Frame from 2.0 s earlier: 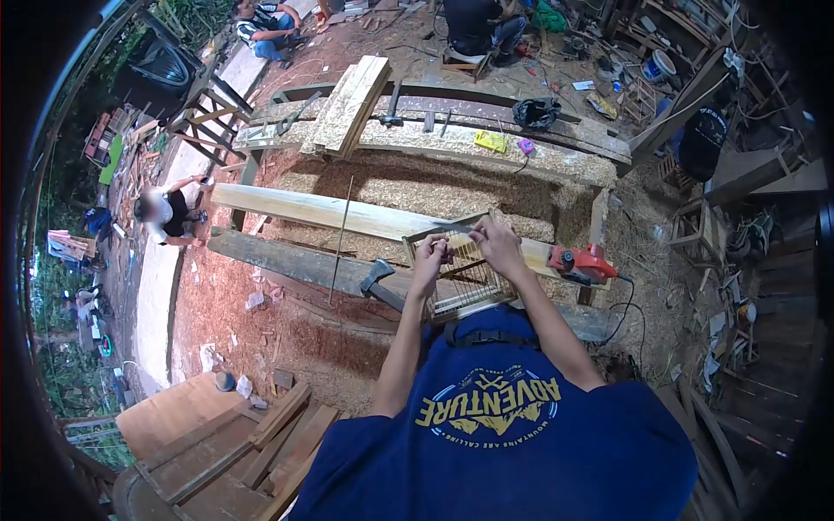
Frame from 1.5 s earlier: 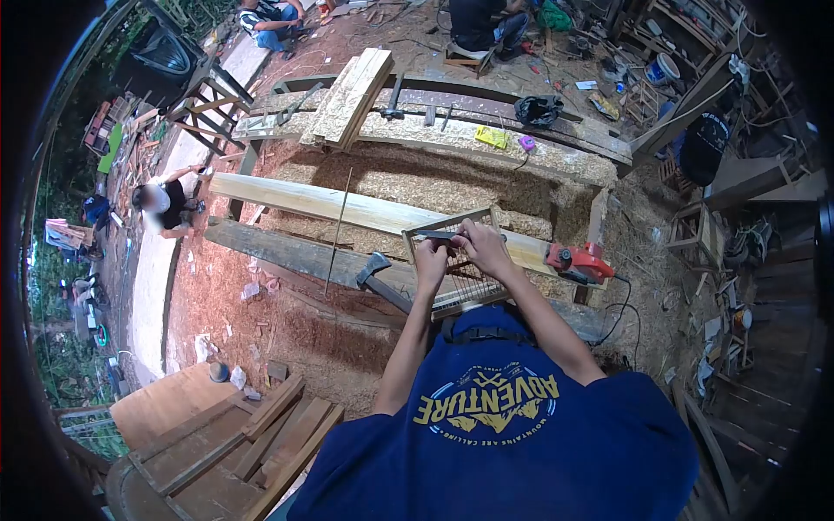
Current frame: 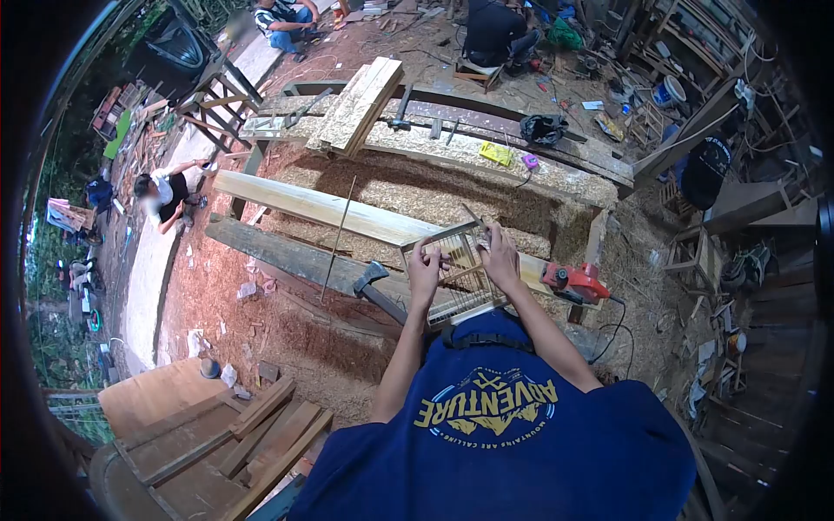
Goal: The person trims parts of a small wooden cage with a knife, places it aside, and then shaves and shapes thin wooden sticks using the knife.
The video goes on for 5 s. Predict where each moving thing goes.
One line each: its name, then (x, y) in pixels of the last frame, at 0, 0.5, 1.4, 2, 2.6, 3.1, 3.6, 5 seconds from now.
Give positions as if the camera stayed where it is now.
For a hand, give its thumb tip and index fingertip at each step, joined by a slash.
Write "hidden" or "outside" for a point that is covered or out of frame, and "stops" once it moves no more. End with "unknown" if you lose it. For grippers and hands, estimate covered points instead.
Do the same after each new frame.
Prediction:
small wooden cage: (456, 271) (460, 270) (461, 288) (457, 280) (454, 274) stops
knife with steel blade: (478, 221) (498, 237) (506, 259) (501, 238) stops
left hand: (437, 247)/(437, 240) (441, 259)/(434, 242) (447, 268)/(445, 255) (446, 261)/(446, 249) (443, 256)/(442, 244) (446, 258)/(444, 246) (445, 257)/(444, 246) (441, 252)/(441, 253)
right hand: (478, 246)/(488, 226) (494, 249)/(504, 249) (501, 268)/(508, 269) (498, 242)/(506, 236) (493, 239)/(502, 229) stops

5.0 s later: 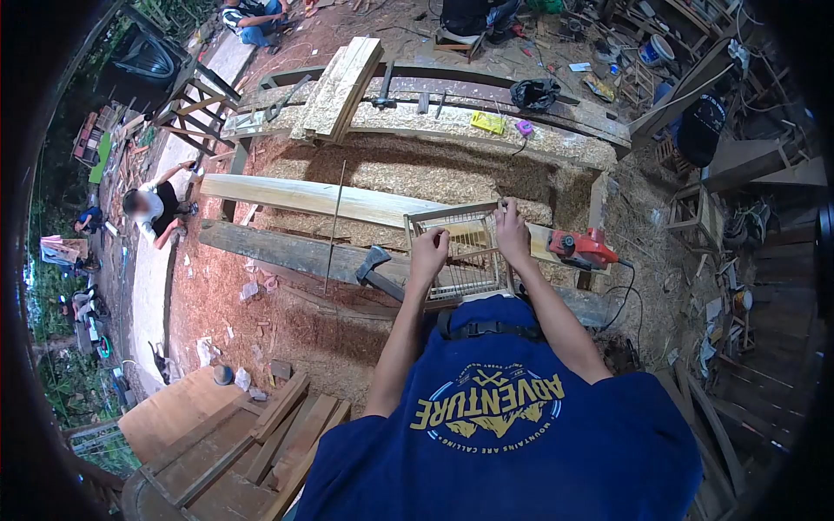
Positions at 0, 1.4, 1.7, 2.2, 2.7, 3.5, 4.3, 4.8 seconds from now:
knife with steel blade: (503, 207) (501, 202) (502, 202) (498, 199) (497, 202) (504, 249) (376, 330) (312, 324)
left hand: (445, 232)/(444, 232) (447, 235)/(441, 241) (448, 236)/(443, 245) (447, 235)/(443, 244) (439, 251)/(434, 241) (442, 282)/(438, 260) (322, 349)/(321, 335) (287, 340)/(290, 332)
right hand: (498, 212)/(506, 203) (499, 211)/(504, 202) (500, 212)/(506, 201) (499, 213)/(505, 205) (501, 218)/(506, 206) (503, 268)/(512, 253) (378, 348)/(382, 332) (316, 334)/(321, 326)

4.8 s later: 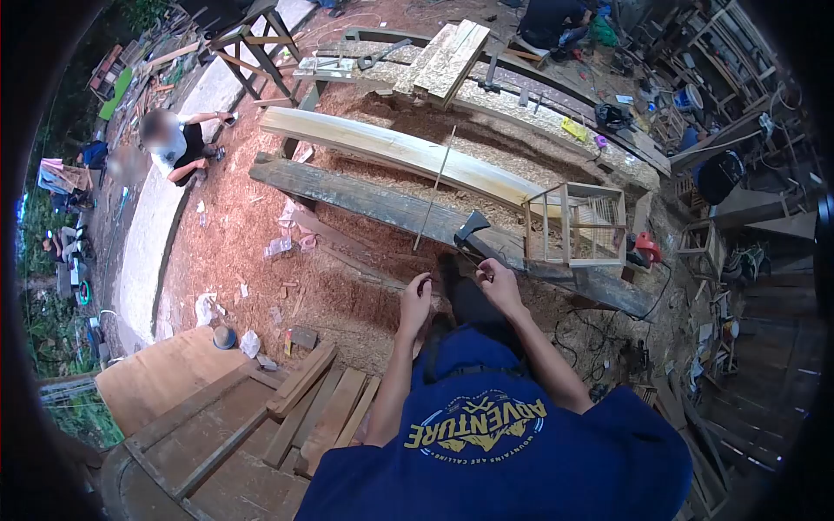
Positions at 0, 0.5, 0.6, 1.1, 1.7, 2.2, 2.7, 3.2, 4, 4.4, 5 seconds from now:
knife with steel blade: (474, 263) (448, 194) (445, 191) (420, 175) (357, 142) (303, 144) (274, 164) (269, 183) (269, 195) (280, 193) (389, 200)
long thin wooden stick: (434, 189) (434, 189) (439, 182) (416, 201) (394, 144) (357, 158) (337, 167) (334, 188) (331, 195) (341, 198) (285, 185)
left hand: (428, 282)/(428, 274) (415, 206)/(414, 205) (412, 199)/(411, 199) (405, 180)/(405, 183) (338, 145)/(350, 144) (292, 152)/(305, 148) (274, 167)/(281, 164) (279, 193)/(281, 190) (277, 200)/(283, 196) (282, 203)/(286, 201) (242, 194)/(246, 199)
right hand: (480, 273)/(483, 266) (446, 197)/(449, 196) (439, 190)/(445, 191) (417, 175)/(418, 178) (348, 154)/(356, 152) (301, 160)/(309, 146) (276, 171)/(285, 167) (273, 190)/(284, 183) (283, 214)/(284, 191) (289, 211)/(293, 196) (383, 217)/(397, 215)

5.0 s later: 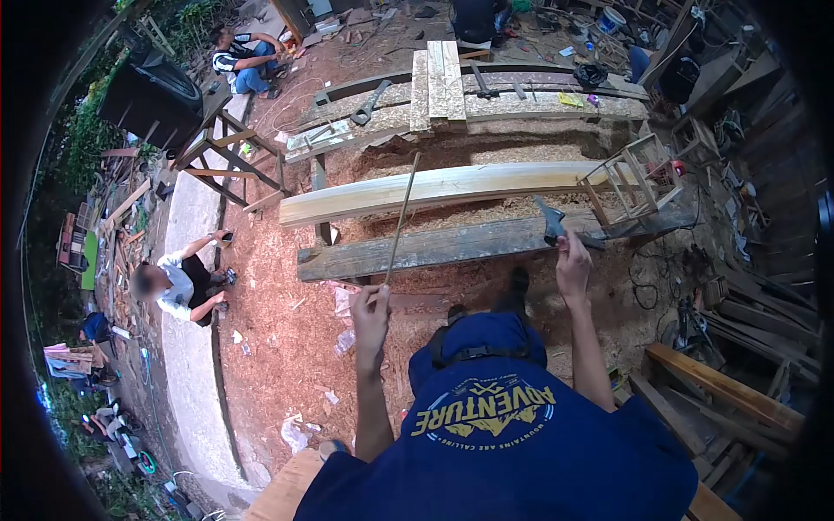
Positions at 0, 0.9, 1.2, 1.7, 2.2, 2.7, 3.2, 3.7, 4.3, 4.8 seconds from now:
knife with steel blade: (554, 221) (434, 278) (474, 252) (439, 278) (496, 264) (519, 244) (443, 290) (455, 288) (472, 268) (480, 237)
long thin wooden stick: (391, 264) (442, 260) (434, 274) (454, 261) (462, 274) (442, 263) (459, 276) (450, 289) (458, 274) (454, 269)
left hand: (386, 290)/(390, 293) (433, 283)/(435, 288) (428, 289)/(437, 298) (445, 284)/(444, 284) (460, 293)/(455, 301) (430, 277)/(438, 287) (450, 296)/(449, 300) (446, 303)/(443, 305) (457, 285)/(459, 284) (454, 279)/(455, 278)
right hand: (563, 238)/(564, 231) (453, 277)/(457, 268) (488, 262)/(489, 255) (458, 287)/(462, 279) (500, 275)/(506, 265) (529, 257)/(529, 255) (462, 299)/(463, 290) (475, 294)/(477, 281) (488, 278)/(493, 270) (494, 246)/(505, 243)

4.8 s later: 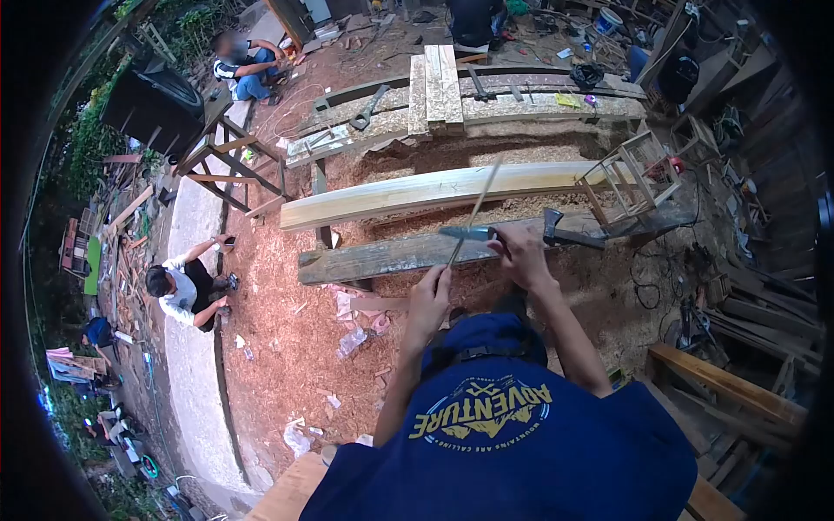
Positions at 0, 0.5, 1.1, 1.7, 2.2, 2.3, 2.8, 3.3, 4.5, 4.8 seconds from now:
knife with steel blade: (474, 234) (495, 213) (459, 253) (503, 219) (508, 214) (511, 214) (567, 185) (564, 184) (629, 313) (664, 343)
long thin wooden stick: (448, 266) (440, 277) (429, 288) (434, 308) (465, 268) (474, 259) (519, 212) (509, 195) (593, 258) (643, 284)
left hand: (448, 276)/(450, 275) (439, 284)/(443, 286) (426, 295)/(429, 298) (440, 301)/(439, 306) (468, 268)/(466, 278) (473, 259)/(471, 271) (525, 206)/(518, 216) (510, 191)/(508, 202) (593, 258)/(582, 260) (641, 283)/(634, 285)
right hand: (488, 243)/(499, 239) (511, 221)/(518, 213) (474, 255)/(477, 252) (520, 233)/(526, 234) (518, 231)/(523, 227) (524, 226)/(528, 220) (571, 183)/(573, 191) (575, 195)/(574, 204) (630, 307)/(628, 310) (665, 339)/(659, 343)

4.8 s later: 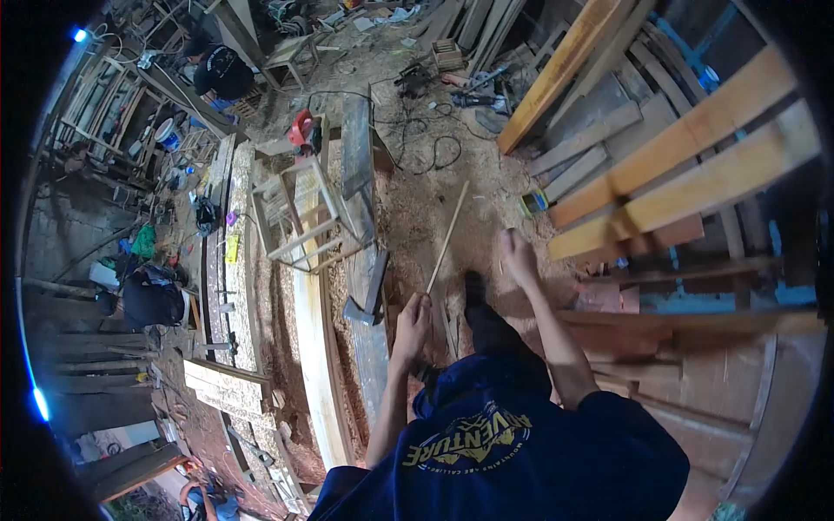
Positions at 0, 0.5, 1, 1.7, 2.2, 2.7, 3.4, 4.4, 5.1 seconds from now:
knife with steel blade: (507, 234) (484, 173) (485, 124) (409, 89) (390, 52) (382, 3) outside outside outside
long thin wooden stick: (427, 293) (417, 170) (361, 126) (350, 142) (339, 112) (355, 10) outside outside hidden
left hand: (426, 302)/(428, 304) (418, 182)/(416, 174) (364, 136)/(361, 136) (352, 143)/(351, 146) (351, 109)/(351, 111) (372, 8)/(370, 9) (351, 2)/(355, 5) outside outside
right hand: (503, 236)/(505, 239) (506, 188)/(507, 194) (477, 125)/(482, 133) (414, 84)/(423, 87) (395, 46)/(402, 53) outside/(392, 4) outside outside outside

